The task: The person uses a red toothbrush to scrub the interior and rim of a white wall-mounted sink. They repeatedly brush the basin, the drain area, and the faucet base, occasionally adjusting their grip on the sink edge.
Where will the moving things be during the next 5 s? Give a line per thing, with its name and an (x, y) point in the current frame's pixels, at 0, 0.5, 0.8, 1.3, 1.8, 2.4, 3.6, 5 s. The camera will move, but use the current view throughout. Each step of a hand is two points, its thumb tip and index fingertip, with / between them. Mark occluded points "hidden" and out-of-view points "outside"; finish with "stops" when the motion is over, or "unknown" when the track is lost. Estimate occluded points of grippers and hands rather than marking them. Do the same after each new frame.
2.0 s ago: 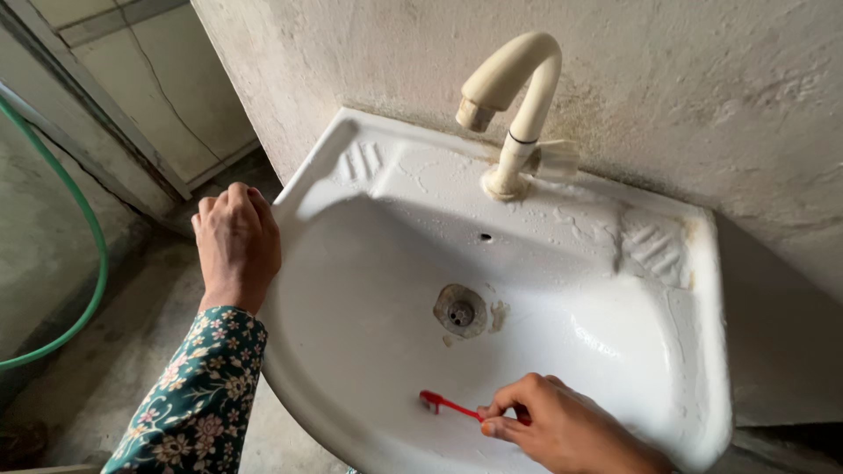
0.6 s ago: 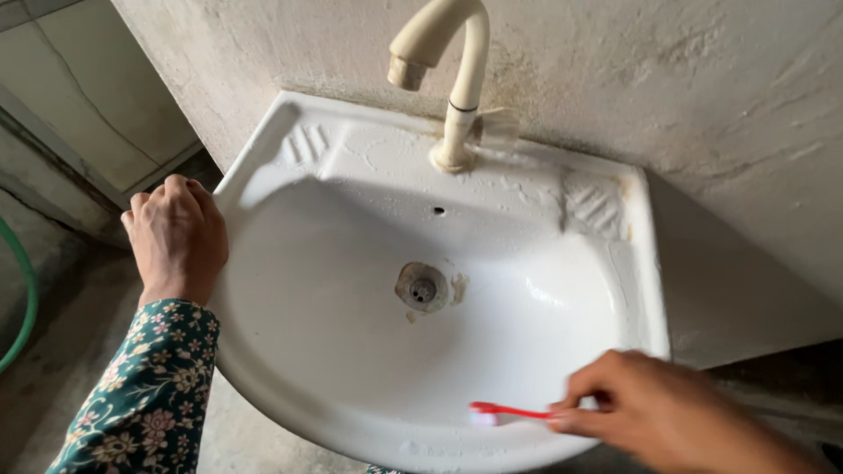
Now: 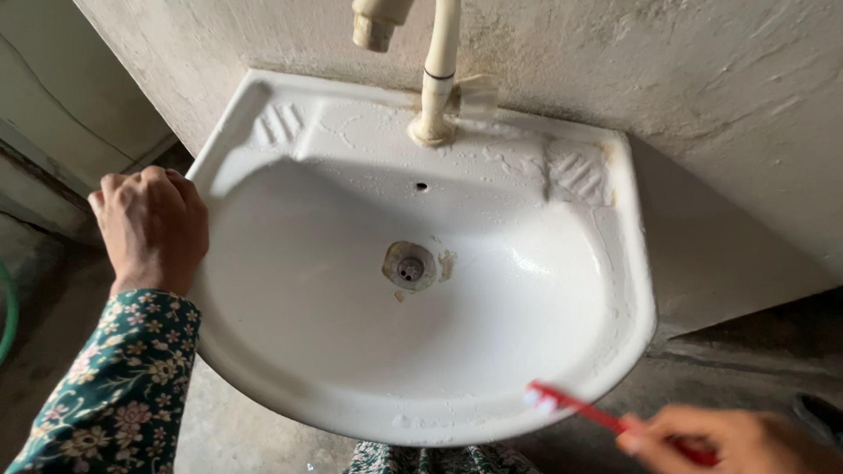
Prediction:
red toothbrush: (614, 423) (658, 423) (639, 425) (679, 365) (667, 327) (641, 312) (567, 188) (479, 170)
left hand: (176, 174)/(172, 203) (178, 182)/(172, 202) (181, 183)/(172, 206) (181, 183)/(171, 206) (181, 188)/(174, 207) (172, 184)/(167, 205) (171, 183)/(163, 200) (175, 192)/(170, 214)
right hand: (640, 447)/(649, 461) (668, 458)/(674, 454) (658, 449)/(659, 453) (694, 385)/(701, 394) (694, 350)/(704, 348) (671, 334)/(682, 340) (569, 229)/(572, 205) (488, 201)/(495, 168)

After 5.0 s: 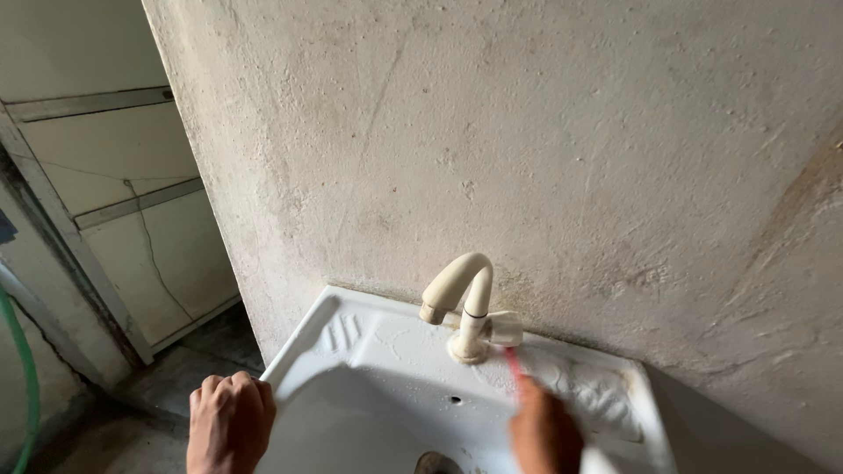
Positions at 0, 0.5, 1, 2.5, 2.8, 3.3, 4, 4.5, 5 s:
red toothbrush: (518, 373) (490, 357) (483, 344) (487, 380) (489, 374) (490, 384) (470, 356) (475, 361) (469, 354)
right hand: (527, 405)/(533, 372) (501, 401)/(505, 365) (500, 362)/(501, 349) (493, 400)/(495, 383) (491, 396)/(494, 379) (502, 400)/(503, 377) (516, 391)/(492, 363) (523, 392)/(496, 365) (508, 381)/(491, 362)

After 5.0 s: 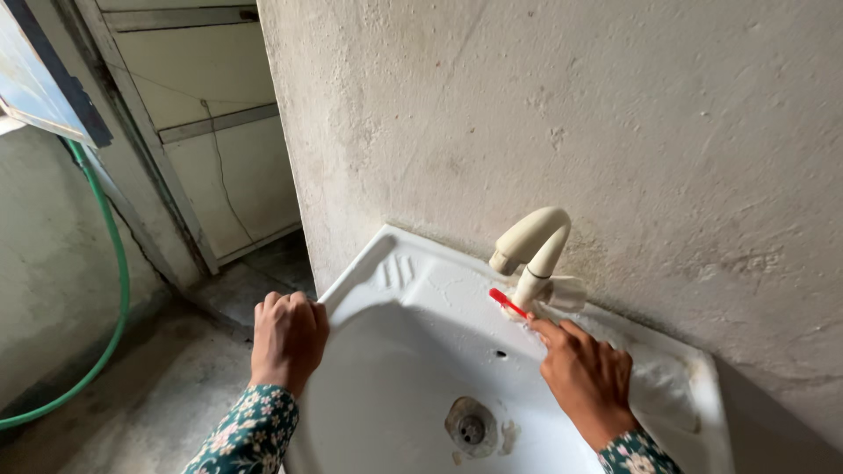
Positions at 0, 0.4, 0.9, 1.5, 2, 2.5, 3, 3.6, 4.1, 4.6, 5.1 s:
red toothbrush: (520, 312) (624, 338) (555, 309) (595, 345) (553, 381) (594, 379) (594, 384) (576, 327) (583, 315) (616, 307) (608, 334)
left hand: (315, 299)/(307, 316) (320, 295)/(310, 306) (574, 182)/(560, 173) (527, 238)/(544, 224) (520, 230)/(546, 214) (521, 229)/(541, 212) (512, 232)/(538, 215) (513, 231)/(535, 221) (515, 233)/(536, 223) (517, 230)/(542, 218) (513, 229)/(538, 216)
right hand: (558, 346)/(543, 324) (629, 348)/(613, 321) (558, 347)/(560, 318) (586, 376)/(597, 345) (555, 392)/(564, 360) (572, 388)/(581, 355) (580, 392)/(588, 358) (635, 350)/(603, 315) (649, 339)/(600, 311) (638, 328)/(635, 326) (641, 361)/(645, 354)

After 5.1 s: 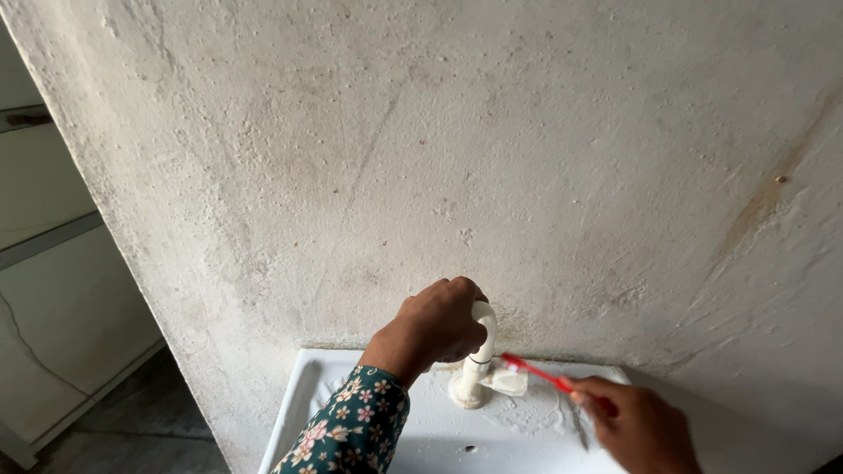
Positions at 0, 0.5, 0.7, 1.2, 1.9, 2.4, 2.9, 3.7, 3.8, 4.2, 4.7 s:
red toothbrush: (553, 379) (554, 371) (565, 360) (507, 372) (504, 396) (504, 401) (503, 368) (562, 340) (578, 321) (481, 332) (479, 353)
left hand: (467, 332)/(479, 309) (467, 328)/(479, 307) (466, 329)/(480, 310) (474, 329)/(484, 313) (478, 332)/(483, 312) (475, 330)/(485, 309) (474, 330)/(489, 310) (486, 335)/(471, 308) (495, 289)/(465, 294) (390, 258)/(392, 268) (419, 290)/(424, 299)
right hand: (587, 396)/(584, 385) (578, 386)/(574, 372) (597, 384)/(596, 365) (555, 403)/(517, 371) (562, 426)/(517, 391) (549, 417)/(520, 389) (538, 413)/(509, 369) (600, 364)/(584, 335) (596, 346)/(588, 334) (517, 358)/(491, 331) (525, 368)/(502, 344)

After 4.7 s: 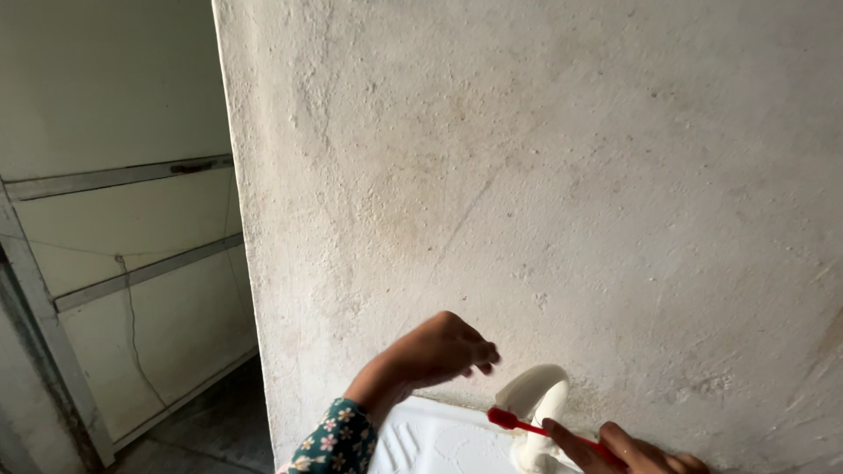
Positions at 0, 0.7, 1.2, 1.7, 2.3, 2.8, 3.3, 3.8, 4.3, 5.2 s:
red toothbrush: (541, 432) (547, 444) (569, 377) (558, 426) (581, 435) (579, 440) (604, 423) (588, 461) (604, 439) (581, 457)
left hand: (491, 348)/(494, 359) (496, 373)/(499, 385) (495, 337)/(496, 353) (478, 299)/(460, 352) (506, 300)/(501, 339) (553, 334)/(539, 360) (562, 332)/(538, 350) (561, 331)/(538, 354) (558, 332)/(535, 361) (550, 334)/(531, 362)
right hand: (591, 458)/(567, 426) (598, 459)/(566, 429) (588, 424)/(575, 372) (593, 463)/(585, 421) (592, 457)/(588, 429) outside/(585, 454) (630, 454)/(602, 419) outside/(578, 440) outside/(605, 434) outside/(579, 449)

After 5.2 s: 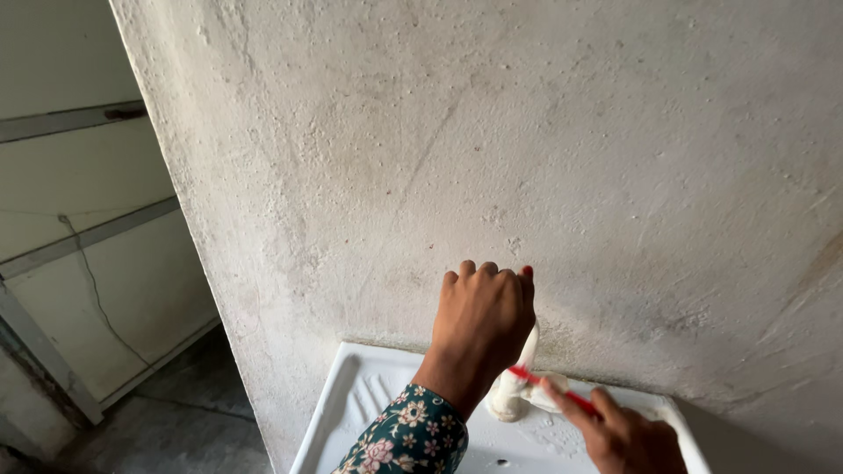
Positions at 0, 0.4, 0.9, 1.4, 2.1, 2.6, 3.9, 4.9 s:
red toothbrush: (553, 388) (566, 384) (531, 419) (535, 398) (531, 396) (531, 406) (598, 450) (597, 454)
left hand: (525, 279)/(505, 309) (521, 277)/(498, 318) (512, 282)/(494, 311) (515, 290)/(499, 316) (514, 297)/(496, 330) (513, 286)/(496, 321) (498, 298)/(483, 334) (500, 290)/(486, 328)
right hand: (586, 422)/(551, 381) (614, 415)/(589, 386) (534, 466)/(535, 430) (529, 454)/(536, 416) (522, 452)/(534, 409) (523, 440)/(531, 396) outside/(603, 434) outside/(602, 466)

